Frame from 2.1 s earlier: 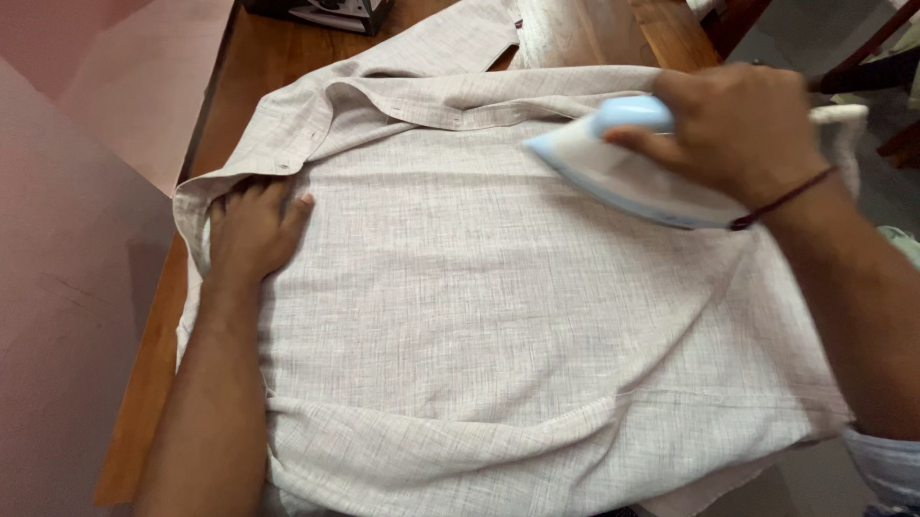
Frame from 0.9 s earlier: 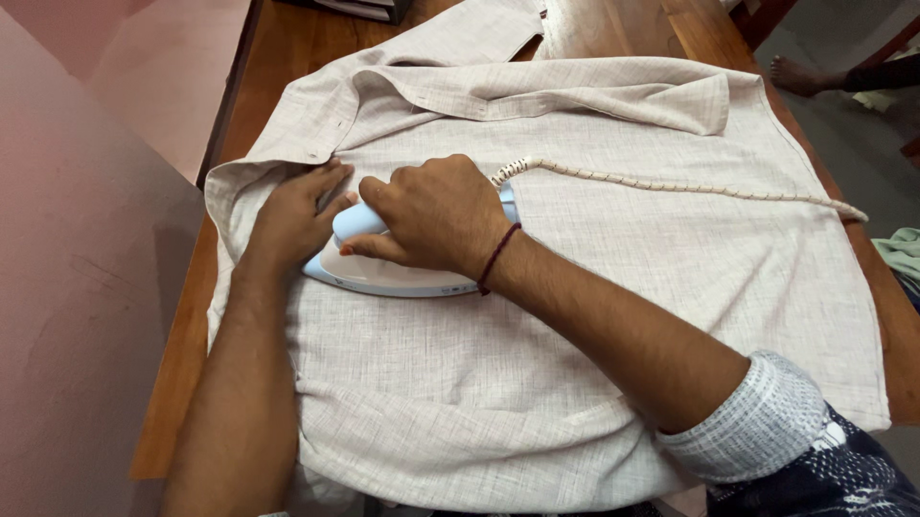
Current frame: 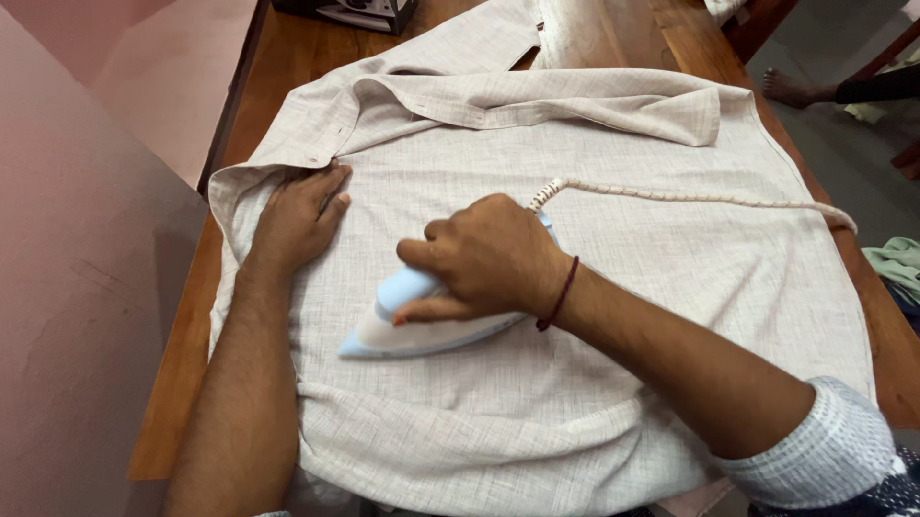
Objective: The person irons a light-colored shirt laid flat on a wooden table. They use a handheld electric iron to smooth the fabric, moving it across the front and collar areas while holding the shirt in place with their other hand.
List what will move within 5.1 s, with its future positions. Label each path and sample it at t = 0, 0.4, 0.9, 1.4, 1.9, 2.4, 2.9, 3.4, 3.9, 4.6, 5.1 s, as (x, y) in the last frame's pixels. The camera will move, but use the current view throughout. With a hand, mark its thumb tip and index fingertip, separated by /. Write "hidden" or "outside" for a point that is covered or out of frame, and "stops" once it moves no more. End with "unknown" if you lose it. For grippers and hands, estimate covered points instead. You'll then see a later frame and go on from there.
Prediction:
white and blue electric iron: (443, 313) (460, 227) (468, 236) (501, 309) (513, 258) (532, 220) (602, 207) (647, 205) (645, 207) (646, 216) (653, 216)
light grey button-up shirt: (553, 266) (515, 292) (515, 292) (467, 251) (514, 312) (510, 286) (515, 281) stops
right hand: (396, 322)/(443, 267) (402, 206)/(458, 182) (416, 226)/(469, 195) (481, 328)/(518, 272) (458, 248)/(516, 221) (476, 184)/(539, 172) (549, 162)/(611, 152) (596, 153)/(659, 151) (595, 170)/(655, 158) (605, 188)/(664, 172) (616, 192)/(670, 173)

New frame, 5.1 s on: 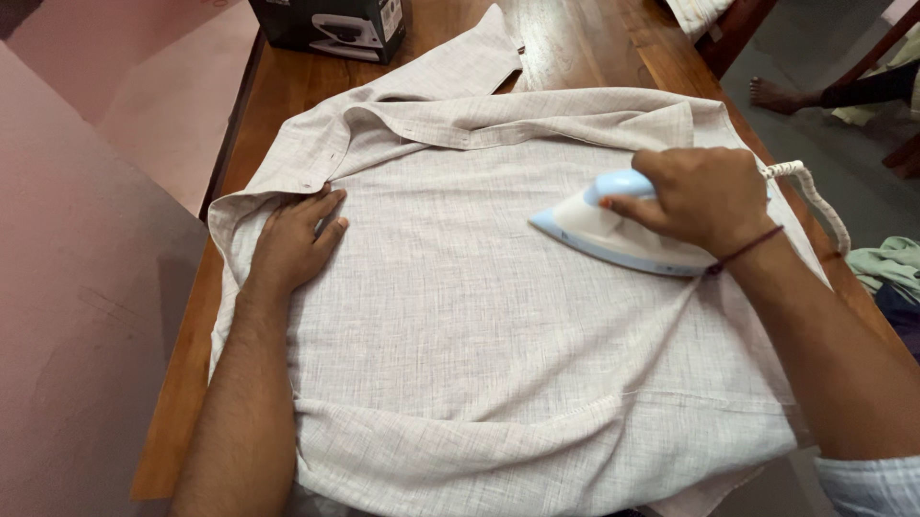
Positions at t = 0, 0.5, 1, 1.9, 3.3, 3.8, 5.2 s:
white and blue electric iron: (641, 230) (618, 247) (473, 254) (509, 362) (554, 272) (570, 340) (680, 234)
light grey button-up shirt: (510, 294) (507, 296) (511, 310) (500, 279) (503, 315) (508, 290) (513, 300)
left hand: (345, 222)/(341, 193) (343, 222)/(338, 195) (346, 222)/(341, 194) (344, 221)/(340, 193) (342, 217)/(338, 189) (342, 217)/(338, 190) (370, 228)/(351, 187)
right hand: (604, 207)/(656, 189) (583, 231)/(627, 206) (424, 248)/(469, 216) (482, 384)/(522, 328) (506, 253)/(558, 229) (554, 362)/(589, 310) (637, 185)/(695, 182)

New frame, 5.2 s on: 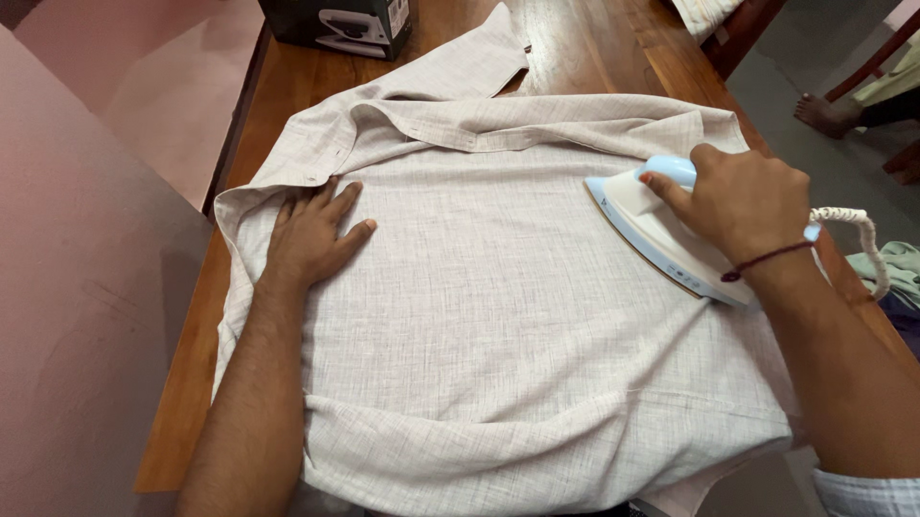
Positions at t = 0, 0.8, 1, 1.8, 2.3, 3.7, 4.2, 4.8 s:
white and blue electric iron: (687, 233) (708, 228) (707, 228) (420, 261) (419, 304) (518, 245) (530, 289) (550, 377)
light grey button-up shirt: (517, 297) (517, 293) (517, 292) (525, 318) (554, 271) (518, 305) (513, 344) (512, 331)
right hand: (645, 183)/(703, 181) (667, 176)/(729, 179) (665, 174)/(724, 173) (356, 238)/(410, 211) (358, 306)/(419, 270) (462, 215)/(521, 201) (476, 273)/(533, 253) (528, 416)/(565, 356)

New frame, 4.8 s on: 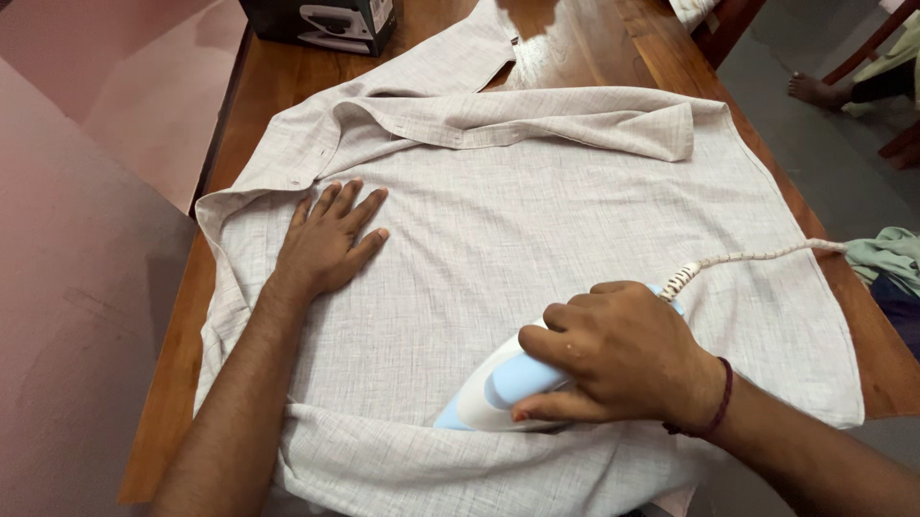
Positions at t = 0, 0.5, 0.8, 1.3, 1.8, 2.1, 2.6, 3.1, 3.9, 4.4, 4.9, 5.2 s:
white and blue electric iron: (535, 376) (555, 296) (559, 272) (553, 287) (563, 359) (569, 370) (623, 252) (631, 242) (629, 271) (660, 345) (673, 305) (693, 256)
light grey button-up shirt: (501, 327) (500, 317) (499, 311) (497, 330) (505, 285) (506, 285) (507, 292) (506, 286) (493, 292) (497, 291) stops
right hand: (513, 417)/(551, 355) (503, 287)/(554, 252) (502, 251)/(564, 236) (499, 271)/(557, 249) (540, 379)/(587, 334) (560, 407)/(589, 343) (582, 230)/(644, 208) (584, 213)/(646, 202) (590, 254)/(641, 232) (640, 367)/(668, 313) (632, 288)/(683, 261) (646, 211)/(708, 205)

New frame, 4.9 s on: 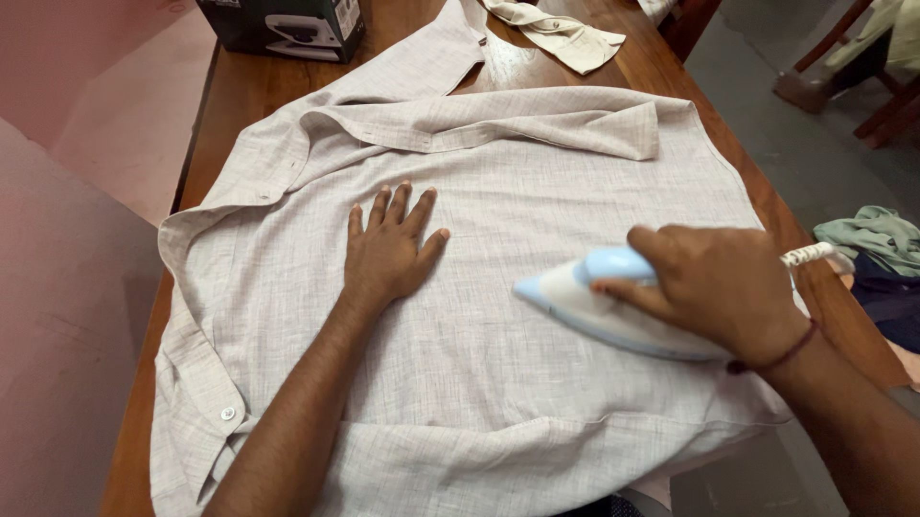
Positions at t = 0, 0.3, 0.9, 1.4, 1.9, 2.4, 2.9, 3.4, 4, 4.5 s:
white and blue electric iron: (641, 307) (661, 257) (721, 220) (720, 222) (717, 264) (721, 227) (716, 204) (704, 215) (587, 322) (638, 374)
right hand: (600, 293)/(650, 262) (611, 214)/(674, 204) (677, 161)/(741, 158) (678, 172)/(743, 162) (695, 254)/(731, 221) (691, 198)/(743, 164) (689, 174)/(739, 155) (678, 190)/(714, 149) (561, 325)/(598, 284) (625, 393)/(657, 336)

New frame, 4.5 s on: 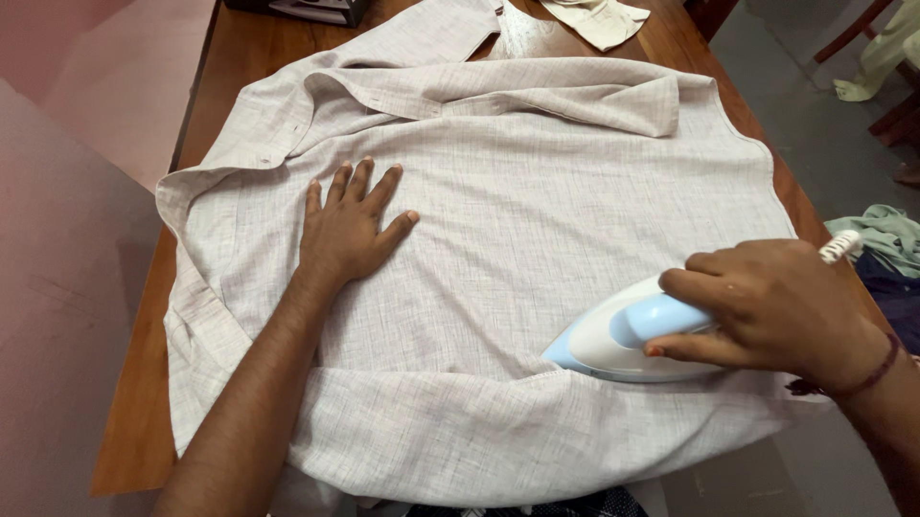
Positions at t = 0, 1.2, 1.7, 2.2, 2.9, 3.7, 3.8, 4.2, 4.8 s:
white and blue electric iron: (655, 335) (754, 247) (775, 228) (669, 241) (357, 322) (396, 343) (411, 351) (439, 300) (472, 338)
light grey button-up shirt: (482, 273) (490, 272) (499, 268) (498, 275) (508, 265) (506, 233) (501, 239) (529, 198) (484, 243)
left hand: (416, 217)/(395, 169) (417, 216)/(393, 165) (327, 206)/(309, 170) (308, 213)/(305, 182) (311, 215)/(306, 183) (323, 220)/(305, 182) stops
right hand: (642, 352)/(676, 298) (726, 181)/(800, 188) (752, 164)/(828, 176) (638, 206)/(695, 179) (289, 340)/(351, 284) (338, 362)/(400, 309) (352, 384)/(410, 323) (378, 306)/(437, 266) (421, 350)/(483, 305)

